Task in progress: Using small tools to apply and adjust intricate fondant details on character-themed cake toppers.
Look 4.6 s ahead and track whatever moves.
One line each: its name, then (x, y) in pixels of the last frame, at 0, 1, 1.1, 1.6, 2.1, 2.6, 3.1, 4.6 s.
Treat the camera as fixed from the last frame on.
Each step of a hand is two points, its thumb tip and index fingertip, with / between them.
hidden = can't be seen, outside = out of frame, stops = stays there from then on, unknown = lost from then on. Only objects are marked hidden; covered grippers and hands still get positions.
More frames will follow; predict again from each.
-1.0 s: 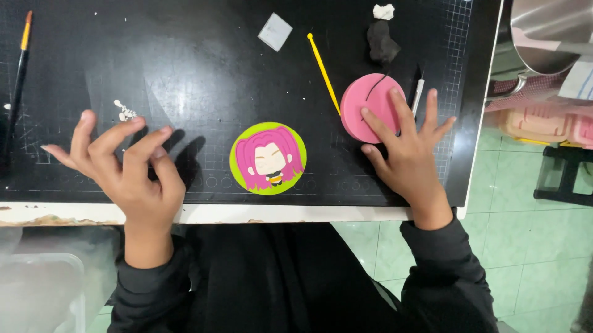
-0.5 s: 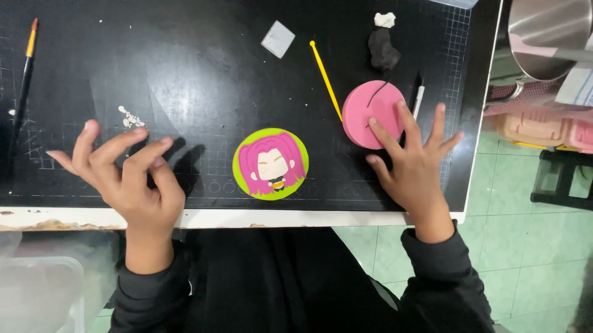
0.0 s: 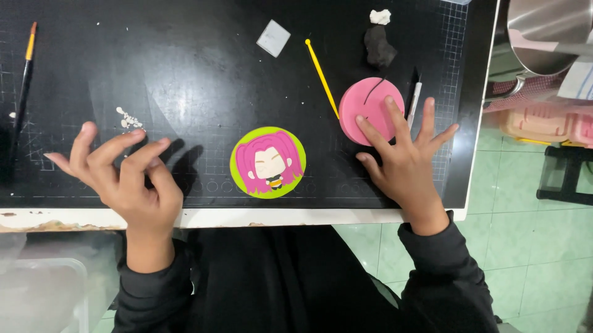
silver craft knife: (414, 100) (414, 100) (414, 100) (414, 100) (414, 100) (414, 100) (414, 100) (439, 120)
left hand: (140, 156)/(169, 148) (138, 158)/(169, 147) (138, 159)/(169, 147) (137, 162)/(167, 150) (135, 161)/(165, 154) (134, 168)/(161, 159) (143, 159)/(166, 155) (136, 151)/(170, 144)
right hand: (357, 151)/(358, 121) (364, 153)/(364, 124) (356, 150)/(358, 116) (355, 160)/(361, 125) (371, 147)/(376, 107) (362, 157)/(369, 113) (355, 150)/(372, 106) (439, 118)/(443, 115)

